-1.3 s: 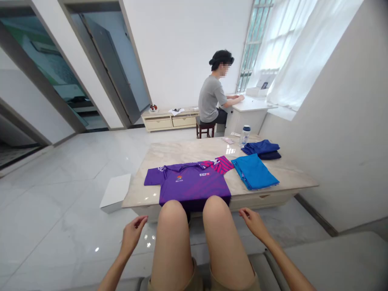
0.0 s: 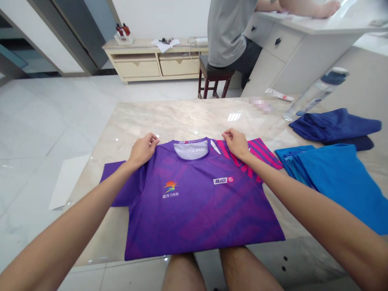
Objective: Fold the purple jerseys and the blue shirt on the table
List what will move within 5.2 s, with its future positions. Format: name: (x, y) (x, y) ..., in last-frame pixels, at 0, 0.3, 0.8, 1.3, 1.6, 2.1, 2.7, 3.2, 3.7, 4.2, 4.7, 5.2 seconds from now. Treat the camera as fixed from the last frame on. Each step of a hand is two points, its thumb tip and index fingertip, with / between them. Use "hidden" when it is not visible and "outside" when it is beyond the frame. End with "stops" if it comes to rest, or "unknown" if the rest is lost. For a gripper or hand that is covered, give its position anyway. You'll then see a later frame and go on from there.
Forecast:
purple jersey with pink striped sleeve: (198, 198) (198, 199) (193, 196) (196, 192) (197, 196) (194, 199) (201, 195) (201, 197) (197, 189) (199, 193) (199, 205) (198, 201)
left hand: (158, 141)/(157, 141) (160, 142)/(155, 144) (146, 192)/(145, 174) (112, 181)/(104, 183) (99, 183)/(98, 185) (88, 180)/(82, 167) (167, 192)/(165, 174) (170, 195)/(170, 177) (170, 195)/(172, 178) stops
right hand: (222, 132)/(223, 135) (217, 140)/(222, 139) (219, 190)/(217, 173) (223, 191)/(217, 176) (224, 191)/(218, 176) (223, 190)/(218, 175) (223, 189)/(218, 174) (255, 167)/(248, 160) (250, 147)/(261, 150) (270, 160)/(281, 167) (238, 158)/(238, 153) (221, 183)/(214, 170)

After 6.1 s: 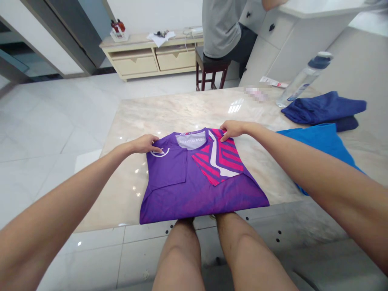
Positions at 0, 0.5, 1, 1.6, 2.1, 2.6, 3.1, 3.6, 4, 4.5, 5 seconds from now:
purple jersey with pink striped sleeve: (198, 178) (199, 163) (197, 154) (200, 165) (199, 167) (198, 165) (200, 165) (202, 171) (201, 172) (200, 170) (198, 167)
left hand: (164, 152)/(158, 150) (157, 112)/(151, 110) (152, 119)/(151, 122) (148, 183)/(161, 179) (155, 193)/(159, 192) (161, 147)/(154, 156) (172, 145)/(168, 136) (165, 148)/(162, 151) (161, 142)/(153, 144) (153, 135)/(153, 136) (181, 202)/(181, 203)
right hand: (221, 142)/(223, 137) (219, 99)/(222, 98) (231, 105)/(229, 106) (257, 168)/(253, 173) (258, 186)/(252, 184) unknown

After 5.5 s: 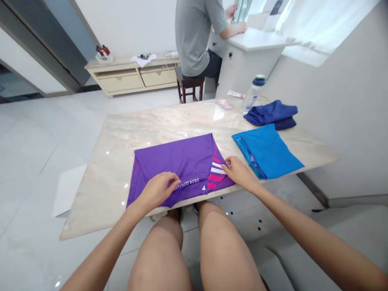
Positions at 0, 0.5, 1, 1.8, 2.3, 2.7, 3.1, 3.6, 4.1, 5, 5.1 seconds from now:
purple jersey with pink striped sleeve: (179, 168) (176, 169) (176, 170) (159, 179) (156, 180) (158, 178) (158, 177) (157, 177) (154, 179) (155, 175) (155, 168)
left hand: (180, 181)/(180, 185) (233, 176)/(221, 173) (221, 175)/(219, 177) (150, 191)/(151, 197) (136, 189)/(138, 197) (139, 187)/(136, 197) (135, 187)/(133, 181) (140, 200)/(139, 204) (131, 174)/(131, 174) (138, 162)/(133, 168) (132, 156)/(130, 161)
right hand: (223, 165)/(224, 162) (218, 163)/(222, 169) (211, 150)/(214, 155) (159, 150)/(161, 151) (146, 150)/(147, 154) (159, 148)/(157, 153) (174, 150)/(174, 154) (180, 162)/(181, 166) (173, 168)/(176, 167) unknown

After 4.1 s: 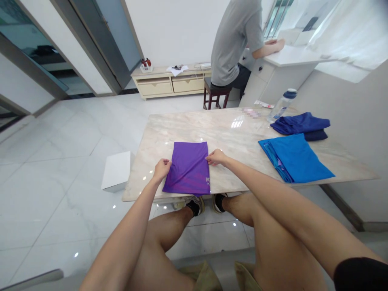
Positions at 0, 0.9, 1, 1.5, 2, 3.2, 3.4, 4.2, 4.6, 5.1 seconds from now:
purple jersey with pink striped sleeve: (188, 168) (192, 163) (193, 157) (210, 146) (205, 144) (211, 170) (211, 171) (207, 171) (298, 172) outside
left hand: (171, 161)/(170, 162) (182, 151)/(177, 155) (182, 145)/(177, 149) (192, 139)/(186, 139) (190, 138)/(181, 141) (188, 172)/(185, 174) (192, 173)/(188, 176) (181, 156)/(177, 163) (196, 153)/(190, 158) (214, 152)/(206, 155)

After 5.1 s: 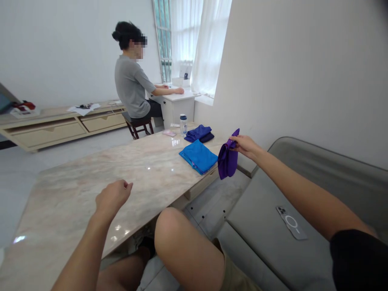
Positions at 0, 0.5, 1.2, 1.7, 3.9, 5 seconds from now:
purple jersey with pink striped sleeve: (227, 158) (200, 152) (202, 154) (202, 154) (200, 156) (142, 180)
left hand: (130, 183)/(127, 190) (138, 179)/(133, 186) (145, 177)/(144, 181) (147, 220)/(149, 223) unknown
right hand: (227, 138)/(232, 138) (211, 155)/(213, 156) (213, 195)/(213, 199) (209, 194)/(204, 187) (194, 142)/(195, 144) (135, 106)/(146, 114)

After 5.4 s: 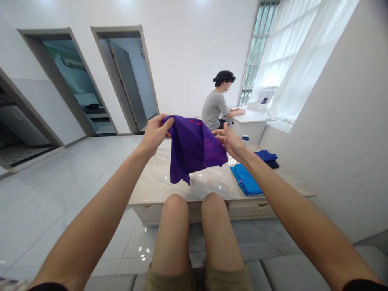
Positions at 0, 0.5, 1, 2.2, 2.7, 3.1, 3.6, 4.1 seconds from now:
purple jersey with pink striped sleeve: (193, 147) (165, 185) (169, 174) (216, 149) (241, 159) (213, 163) (182, 181) (206, 166)
left hand: (178, 121)/(176, 125) (171, 143)/(171, 144) (146, 141)/(148, 141) unknown
right hand: (215, 128)/(212, 136) (168, 168)/(172, 157) (209, 157)/(205, 159) (222, 83)/(216, 88) (285, 75)/(282, 74) (254, 116)/(254, 110) (183, 160)/(184, 157) (209, 130)/(208, 128)

